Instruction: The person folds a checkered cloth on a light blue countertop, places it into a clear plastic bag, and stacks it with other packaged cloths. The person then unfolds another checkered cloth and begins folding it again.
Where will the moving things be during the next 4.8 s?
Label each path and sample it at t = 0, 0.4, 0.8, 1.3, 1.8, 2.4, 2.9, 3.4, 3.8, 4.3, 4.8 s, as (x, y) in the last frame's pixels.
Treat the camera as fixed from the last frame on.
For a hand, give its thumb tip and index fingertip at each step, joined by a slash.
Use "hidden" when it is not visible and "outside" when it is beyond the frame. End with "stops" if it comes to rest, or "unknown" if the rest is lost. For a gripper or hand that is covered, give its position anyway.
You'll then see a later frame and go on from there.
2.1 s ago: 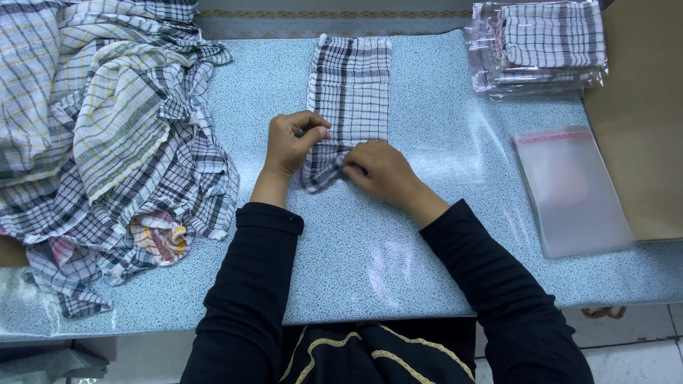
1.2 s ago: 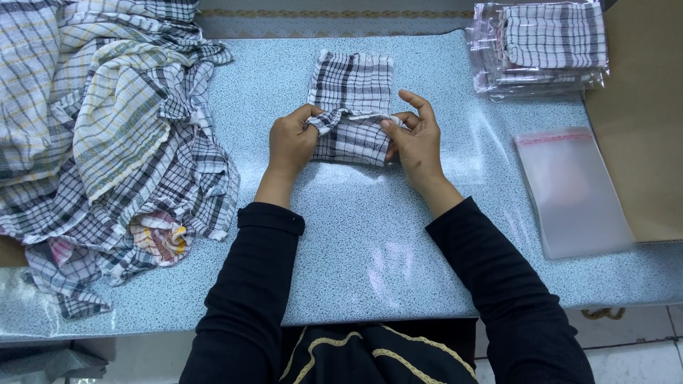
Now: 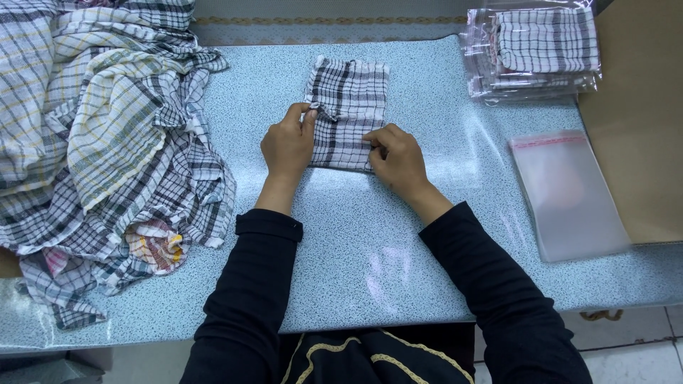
black and white checkered cloth: (346, 113) (349, 120) (351, 126) (350, 126) (351, 124) (345, 123) (359, 138) (362, 142) (368, 144) (362, 147) (330, 131)
left hand: (309, 112)/(308, 117) (306, 115)/(301, 118) (308, 116)/(299, 120) (307, 117)/(301, 121) (341, 129)/(328, 131) (350, 136)/(334, 110) (367, 154)/(355, 115) (371, 161)/(362, 120) (372, 156)/(366, 144) (357, 141)/(356, 119) (312, 131)/(325, 122)
right hand: (376, 150)/(362, 140) (375, 166)/(349, 142) (363, 143)/(367, 130) (365, 138)/(367, 123) (365, 146)/(363, 128) (351, 148)/(352, 123) (376, 124)/(370, 106) (367, 137)/(370, 117) (362, 134)/(369, 115) (380, 125)/(386, 122) (374, 187)/(360, 157)

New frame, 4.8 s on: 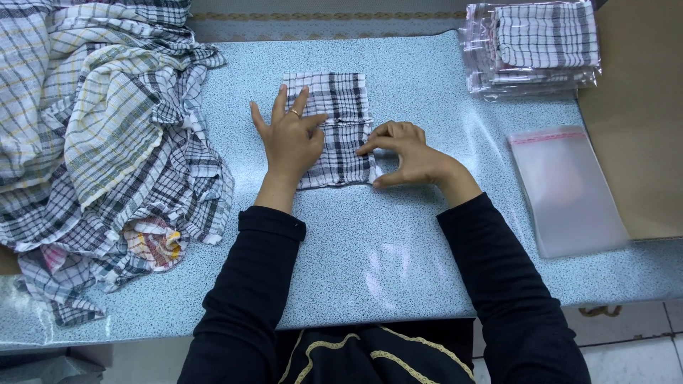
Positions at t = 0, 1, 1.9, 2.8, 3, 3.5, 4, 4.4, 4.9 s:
black and white checkered cloth: (332, 130) (360, 119) (353, 126) (349, 128) stops
left hand: (314, 130)/(327, 122) (340, 140)/(356, 106) (316, 110)/(321, 115) (350, 135)/(348, 140) (344, 136)/(344, 143) (327, 129)/(321, 135) (332, 134)/(328, 139) (324, 132)/(317, 134) (329, 144)/(325, 145)
right hand: (375, 187)/(362, 157) (391, 118)/(393, 106) (386, 124)/(389, 111) (370, 137)/(366, 124) (370, 139)/(378, 142) (374, 136)/(376, 122) (376, 140)/(388, 148) (381, 143)/(395, 135) (383, 132)/(382, 131)

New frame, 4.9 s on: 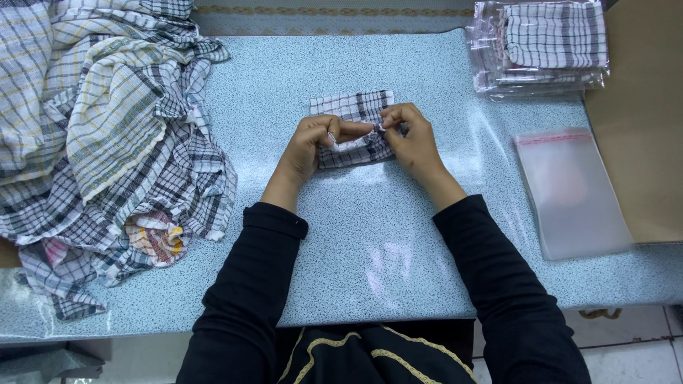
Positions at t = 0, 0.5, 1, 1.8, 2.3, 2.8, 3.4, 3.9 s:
black and white checkered cloth: (352, 129) (354, 133) (352, 139) (353, 140) (352, 138) (358, 136) (340, 122) (358, 107)
left hand: (332, 140)/(329, 142) (336, 152)/(332, 154) (322, 143)/(319, 146) (317, 136)/(319, 136) (320, 114)/(320, 118) (324, 112)/(324, 112) (299, 106)/(293, 98) (327, 133)/(345, 93)
right hand: (386, 129)/(386, 128) (377, 152)/(363, 124) (377, 153)/(384, 153) (379, 163)/(376, 162) (369, 150)/(376, 145) (385, 129)/(392, 125) (357, 149)/(357, 140) (345, 154)/(363, 104)

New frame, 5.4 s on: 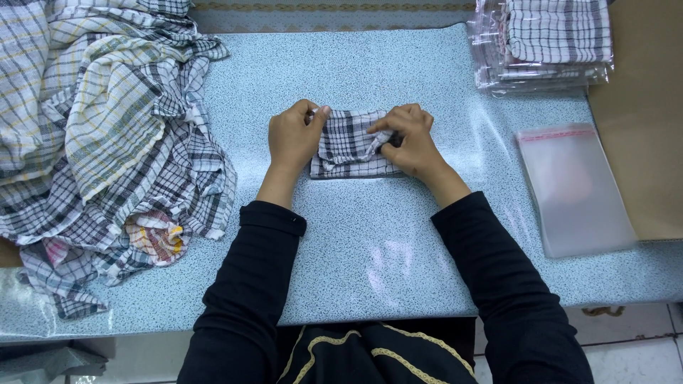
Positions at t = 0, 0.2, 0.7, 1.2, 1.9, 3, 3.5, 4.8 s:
black and white checkered cloth: (352, 143) (351, 141) (363, 134) (354, 136) (354, 138) (357, 123) stops
left hand: (323, 108)/(321, 119) (321, 109)/(314, 100) (344, 129)/(348, 118) (315, 123)/(325, 116) (317, 140)/(331, 136) (316, 143)/(323, 135) (321, 140)/(327, 141) (350, 134)/(334, 130)
right hand: (387, 148)/(375, 135) (390, 151)/(381, 144) (405, 106)/(404, 100) (394, 126)/(394, 128) (394, 143)/(395, 151) (350, 143)/(340, 133) (355, 147)/(352, 140) (358, 129)/(358, 137)

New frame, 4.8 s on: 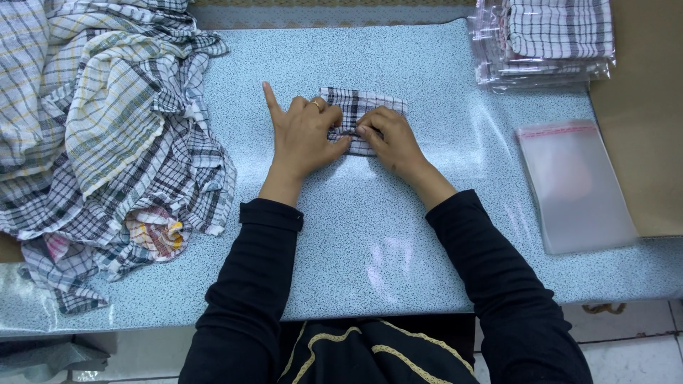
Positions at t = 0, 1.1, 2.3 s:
black and white checkered cloth: (360, 122) (357, 122) (354, 137)
left hand: (351, 131)/(335, 128) (321, 136)/(327, 136) (324, 99)/(323, 93)
right hand: (360, 126)/(359, 135) (360, 132)/(361, 133) (401, 107)/(386, 93)

